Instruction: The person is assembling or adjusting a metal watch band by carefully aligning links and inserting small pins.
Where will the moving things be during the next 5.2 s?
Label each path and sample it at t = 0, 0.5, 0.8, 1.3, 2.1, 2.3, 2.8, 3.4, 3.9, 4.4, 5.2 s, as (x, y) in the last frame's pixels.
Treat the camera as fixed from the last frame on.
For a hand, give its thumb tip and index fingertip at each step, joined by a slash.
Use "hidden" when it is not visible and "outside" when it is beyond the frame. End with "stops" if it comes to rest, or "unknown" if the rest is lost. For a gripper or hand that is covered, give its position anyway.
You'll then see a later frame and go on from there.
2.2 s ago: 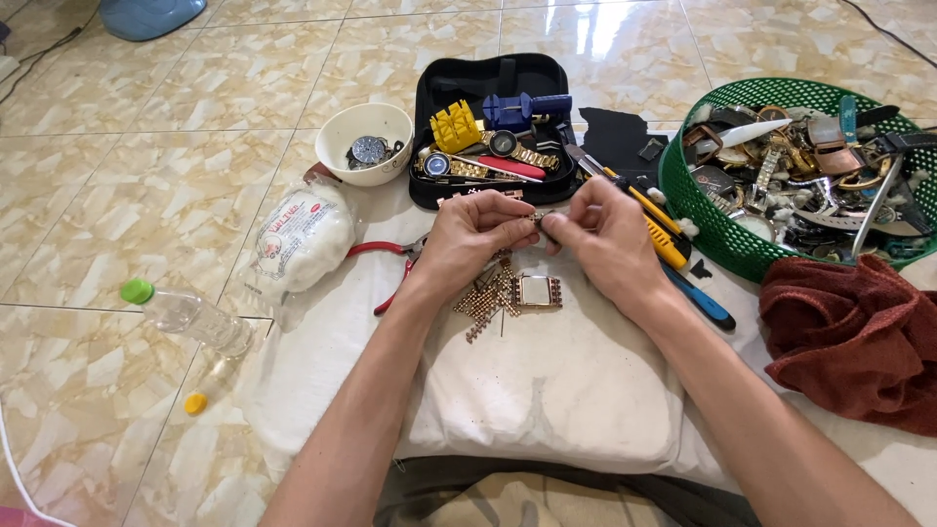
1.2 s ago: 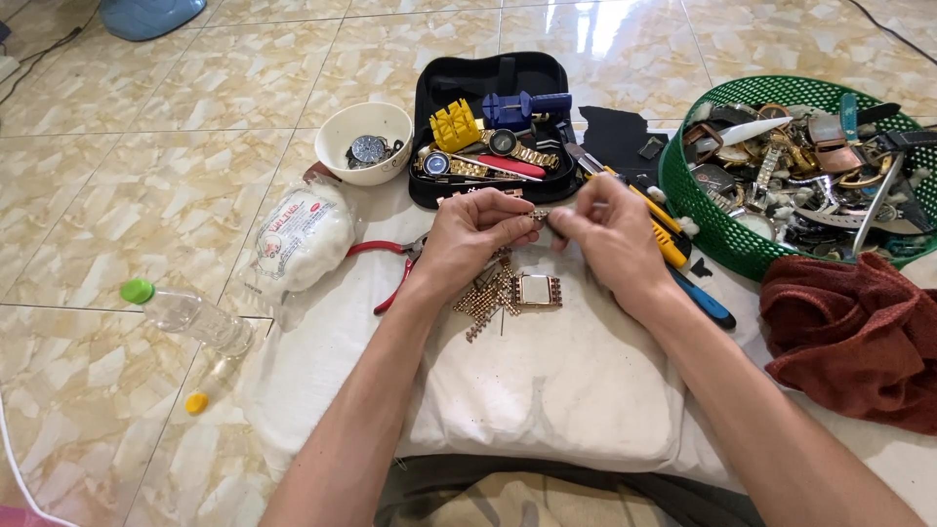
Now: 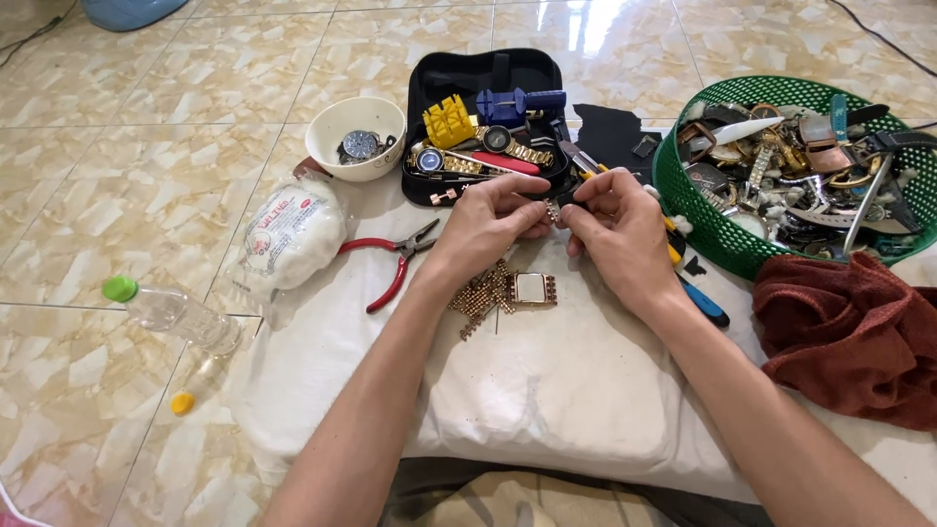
left hand: (542, 207)/(550, 186) (561, 241)/(557, 199) (543, 218)/(554, 196) (539, 213)/(555, 192) (542, 212)/(545, 192) (543, 212)/(544, 192) (546, 215)/(548, 199) (539, 212)/(548, 198) (541, 215)/(547, 199) (540, 210)/(546, 196) (534, 210)/(540, 196)

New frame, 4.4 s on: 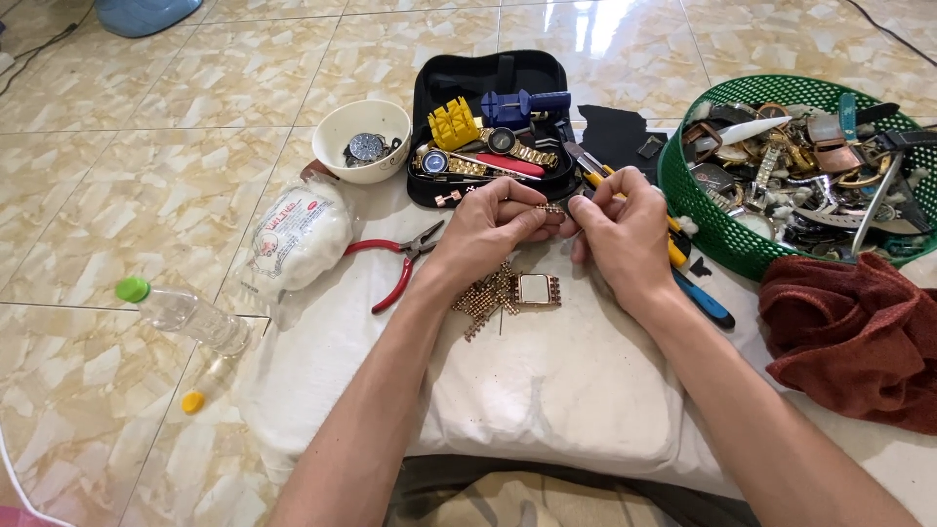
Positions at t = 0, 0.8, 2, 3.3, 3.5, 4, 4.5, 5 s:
small black sandpaper piece: (568, 208) (561, 209) (560, 206) (550, 216) (549, 214) (567, 204) (550, 214) (568, 201)
right hand: (577, 203)/(590, 202) (571, 207)/(582, 206) (572, 207)/(572, 194) (562, 217)/(557, 204) (562, 217)/(557, 205) (580, 205)/(576, 192) (564, 214)/(559, 202) (579, 200)/(577, 188)

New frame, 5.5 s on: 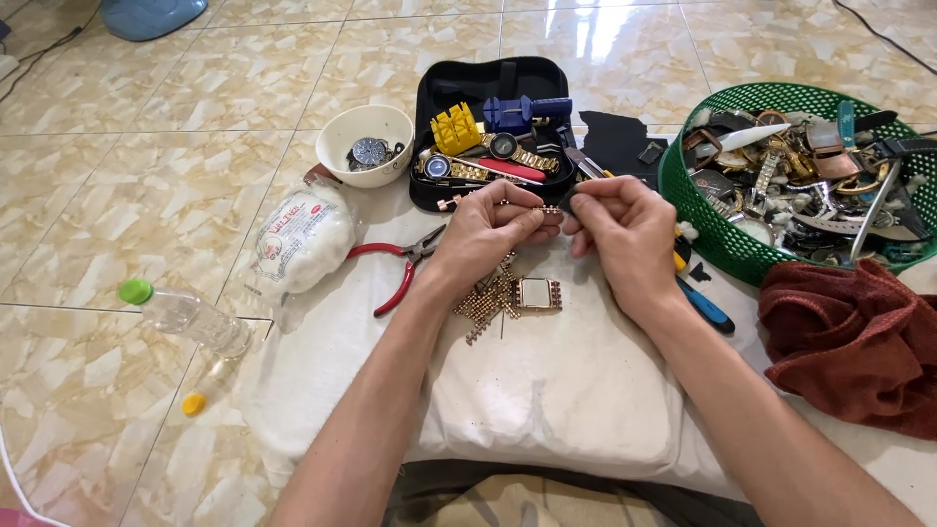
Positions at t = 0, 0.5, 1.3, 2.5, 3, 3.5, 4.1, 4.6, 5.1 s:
small black sandpaper piece: (567, 203) (554, 212) (552, 212) (553, 216) (557, 212) (550, 218) (559, 210) (554, 219) (559, 210)
right hand: (577, 202)/(576, 191) (563, 210)/(559, 200) (564, 213)/(553, 200) (563, 216)/(560, 203) (568, 212)/(569, 204) (562, 220)/(561, 210) (569, 211)/(570, 201) (563, 216)/(562, 206) (572, 209)/(571, 199)

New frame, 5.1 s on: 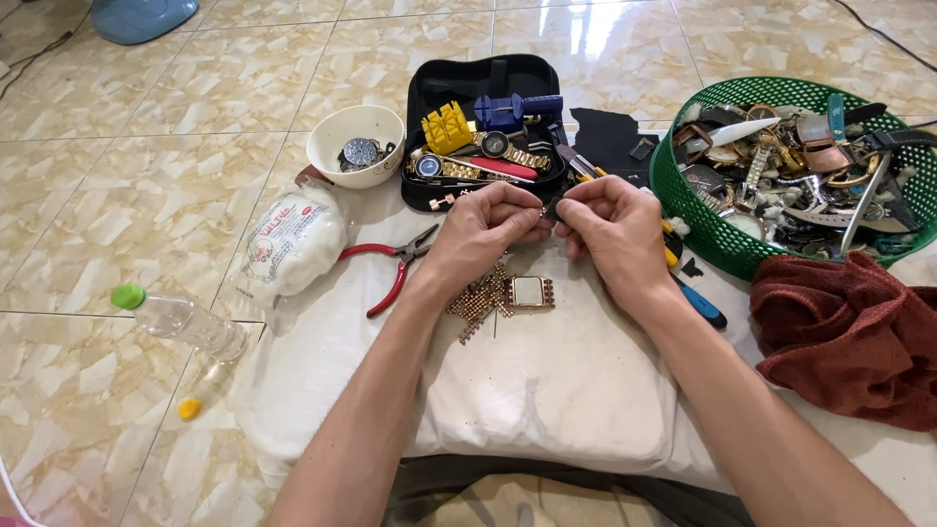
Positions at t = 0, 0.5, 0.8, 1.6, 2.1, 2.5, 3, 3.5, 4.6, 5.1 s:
square rose-gold watch case: (527, 293) (527, 293) (527, 293) (527, 293) (527, 293) (527, 293) (527, 293) (543, 290) (520, 235) (533, 225)
left hand: (534, 212)/(541, 201) (534, 212)/(542, 200) (532, 209)/(537, 197) (522, 199)/(527, 192) (525, 196)/(528, 195) (521, 204)/(524, 195) (501, 265)/(504, 249) (537, 317)/(532, 275) (524, 219)/(534, 208) (533, 227)/(538, 206)

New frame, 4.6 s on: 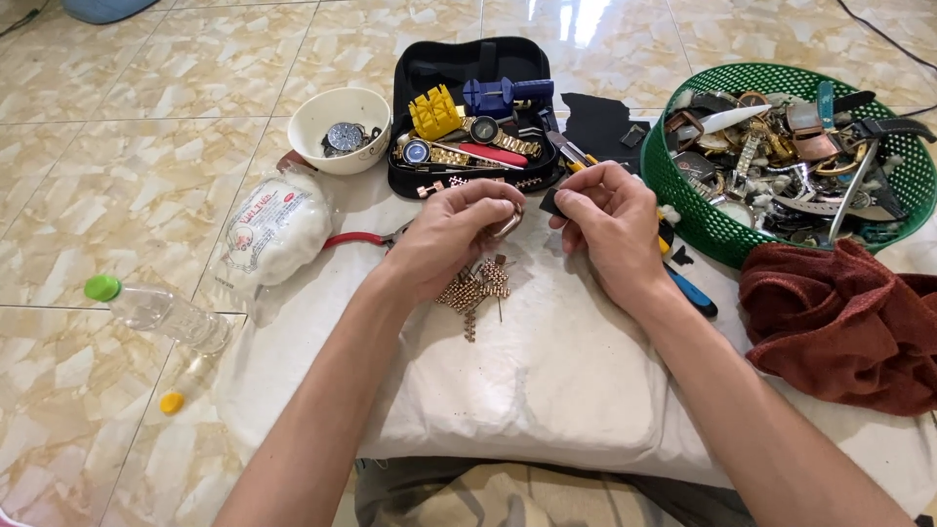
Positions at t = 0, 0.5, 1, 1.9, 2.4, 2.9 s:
small black sandpaper piece: (550, 202) (541, 208) (547, 205) (535, 211) stops
right hand: (561, 198)/(561, 186) (553, 206)/(548, 194) (557, 204)/(555, 192) (550, 216)/(547, 201) (545, 218)/(543, 205) (550, 214)/(567, 204)

